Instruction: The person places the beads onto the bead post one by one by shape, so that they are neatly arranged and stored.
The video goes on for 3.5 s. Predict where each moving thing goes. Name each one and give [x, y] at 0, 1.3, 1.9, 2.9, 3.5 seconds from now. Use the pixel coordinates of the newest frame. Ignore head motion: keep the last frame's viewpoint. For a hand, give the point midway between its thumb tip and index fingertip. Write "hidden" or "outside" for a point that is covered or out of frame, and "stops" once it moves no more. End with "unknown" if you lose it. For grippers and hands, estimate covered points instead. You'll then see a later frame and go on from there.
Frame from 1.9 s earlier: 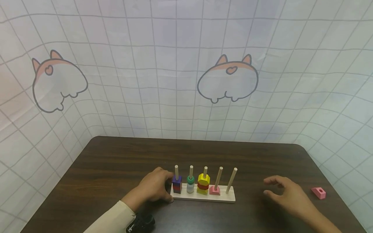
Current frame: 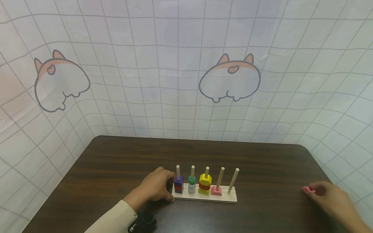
pink trapezoid bead: [308, 190] [256, 169] [236, 166] [221, 169] [218, 180]
right hand: [301, 185] [255, 167] [235, 164] [221, 166] [219, 173]

